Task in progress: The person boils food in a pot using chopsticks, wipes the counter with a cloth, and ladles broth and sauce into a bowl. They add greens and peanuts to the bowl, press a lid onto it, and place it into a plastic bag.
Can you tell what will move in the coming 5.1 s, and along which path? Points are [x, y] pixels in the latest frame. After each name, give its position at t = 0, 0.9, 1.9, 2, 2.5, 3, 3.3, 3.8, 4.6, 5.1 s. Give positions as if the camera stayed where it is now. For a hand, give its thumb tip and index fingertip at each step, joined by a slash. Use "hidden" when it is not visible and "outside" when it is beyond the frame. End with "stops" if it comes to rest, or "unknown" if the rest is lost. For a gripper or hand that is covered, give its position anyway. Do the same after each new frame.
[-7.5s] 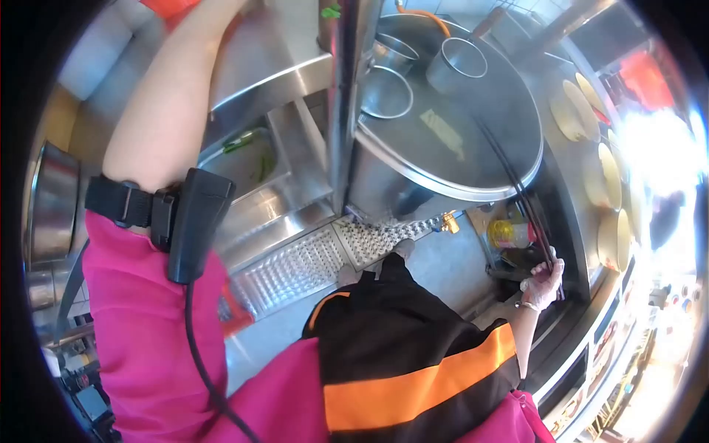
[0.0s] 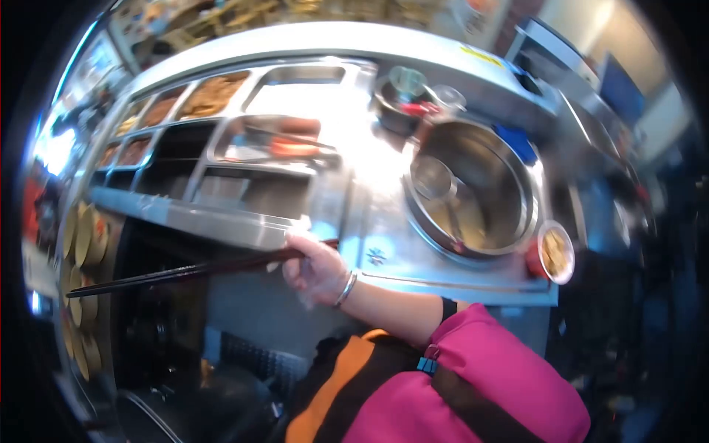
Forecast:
long dark chopsticks: [205, 269] [541, 287] [524, 153] [493, 157] [442, 239] [281, 426] outside [332, 432] outside outside
red paper bowl of food: [552, 253] [552, 253] [531, 269] [517, 285] [421, 339] [339, 359] [321, 386] [350, 364] [288, 415] outside
blue cloth: [516, 144] [516, 144] [516, 144] [516, 144] [516, 144] [516, 144] [513, 143] [532, 172] [518, 276] [397, 242]
left hand: outside/[130, 442] [540, 275]/[527, 270] [526, 273]/[513, 258] [503, 291]/[493, 273] [370, 350]/[380, 320] [300, 408]/[300, 353] [314, 437]/[286, 400] [336, 410]/[315, 369] outside/[264, 419] outside
right hand: [293, 233]/[289, 253] [600, 296]/[595, 288] [579, 225]/[572, 229] [555, 221]/[550, 228] [406, 279]/[395, 297] [551, 180]/[541, 184] [513, 147]/[509, 133] [534, 196]/[529, 182] [511, 298]/[513, 273] [389, 259]/[388, 225]

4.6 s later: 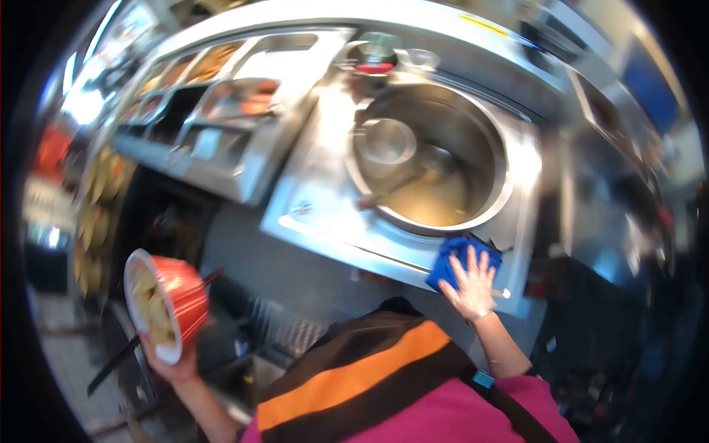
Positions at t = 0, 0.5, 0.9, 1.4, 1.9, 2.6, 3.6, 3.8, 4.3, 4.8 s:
long dark chopsticks: [126, 351] [160, 389] [158, 419] [142, 345] [157, 344] [150, 376] [154, 386] [155, 385] [157, 382] [149, 369]
red paper bowl of food: [164, 303] [191, 348] [183, 380] [174, 306] [194, 301] [176, 332] [177, 343] [179, 343] [183, 341] [175, 331]
blue cloth: [462, 264] [321, 196] [315, 136] [379, 252] [414, 198] [386, 203] [352, 236] [362, 240] [354, 232] [373, 245]
long steel ladle: [401, 185] [401, 185] [401, 185] [401, 185] [401, 185] [401, 185] [401, 185] [391, 177] stops
left hand: [142, 329]/[157, 306] [170, 372]/[177, 345] [164, 401]/[169, 377] [151, 329]/[164, 303] [166, 330]/[179, 300] [157, 361]/[164, 336] [160, 370]/[166, 345] unknown
right hand: [443, 286]/[455, 258] [310, 211]/[315, 179] [294, 147]/[311, 122] [394, 268]/[381, 253] [431, 185]/[425, 179] [408, 195]/[401, 182] [360, 239]/[355, 228] [366, 196]/[376, 189] [345, 254]/[337, 246] [375, 271]/[361, 250]

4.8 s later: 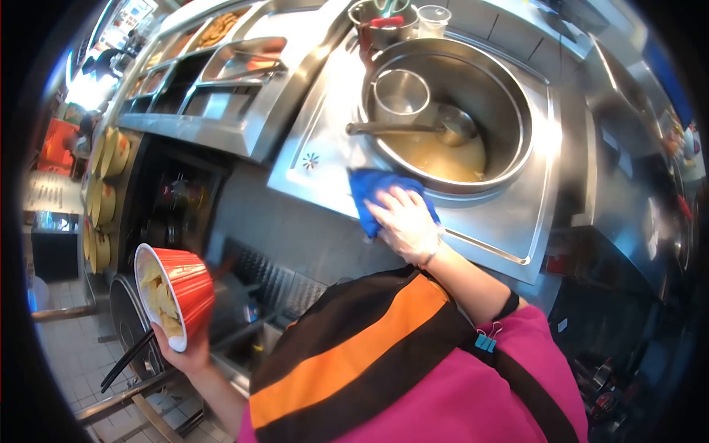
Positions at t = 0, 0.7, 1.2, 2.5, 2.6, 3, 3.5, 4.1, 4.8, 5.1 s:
long dark chopsticks: [146, 338] hidden hidden [437, 89] [423, 77] [216, 183] [137, 256] [121, 292] [113, 316] [136, 336]
red paper bowl of food: [173, 295] [182, 281] [195, 304] [332, 155] [331, 147] [321, 143] [321, 143] hidden hidden hidden
blue cloth: [388, 199] [532, 88] hidden [522, 77] [522, 77] [522, 77] hidden hidden hidden hidden
pale tofu skin skewer: hidden hidden hidden hidden hidden hidden hidden hidden [99, 371] [137, 352]
left hand: [154, 322]/[165, 298] [173, 313]/[182, 276] [190, 324]/[196, 297] [309, 144]/[323, 145] [309, 136]/[322, 137] [209, 205]/[223, 189] [141, 311]/[146, 298] [135, 420]/[137, 413] [117, 408]/[115, 407] [136, 425]/[134, 426]
right hand: [389, 227]/[374, 204] [535, 106]/[527, 95] [353, 151]/[352, 171] [542, 192]/[522, 193] [531, 177]/[510, 179] [273, 139]/[269, 148] [131, 207]/[139, 226] [79, 226]/[87, 234] [105, 318]/[114, 311] [129, 339]/[135, 330]

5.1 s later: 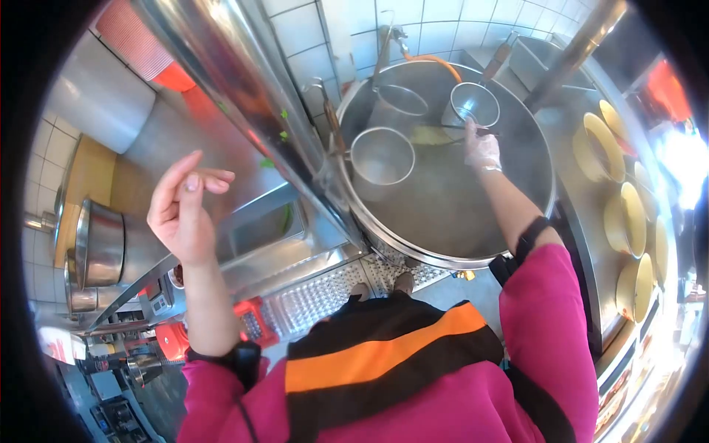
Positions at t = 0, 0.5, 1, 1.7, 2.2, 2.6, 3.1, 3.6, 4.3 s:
long dark chopsticks: [463, 134] [464, 145] [499, 189] [577, 284] [553, 255] [533, 235] [485, 207] [493, 201] hidden
pale tofu skin skewer: [432, 135] [436, 156] [453, 184] [453, 184] [453, 184] [453, 184] [479, 213] [489, 189] [487, 163]
left hand: [191, 186]/[196, 154] [206, 169]/[217, 146] [203, 151]/[215, 133] [170, 138]/[182, 118] unknown
right hand: [467, 121]/[472, 136] [461, 141]/[468, 140] [510, 168]/[515, 186] [594, 283]/[572, 294] unknown

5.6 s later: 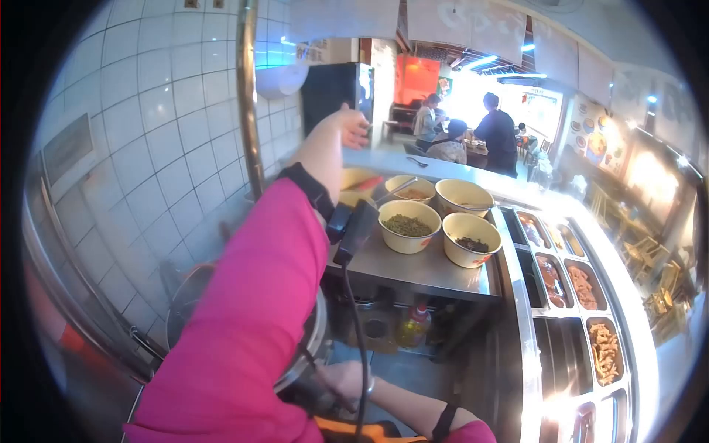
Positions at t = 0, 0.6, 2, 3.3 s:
long dark chopsticks: [314, 368] [329, 359] [310, 401] outside
pale tofu skin skewer: [274, 308] [274, 308] [257, 343] [245, 355]
left hand: [370, 126]/[341, 106] [346, 199]/[359, 178] [268, 384]/[278, 390] [252, 405]/[256, 408]
right hand: [330, 384]/[321, 363] [340, 373]/[329, 360] [342, 418]/[338, 410] outside

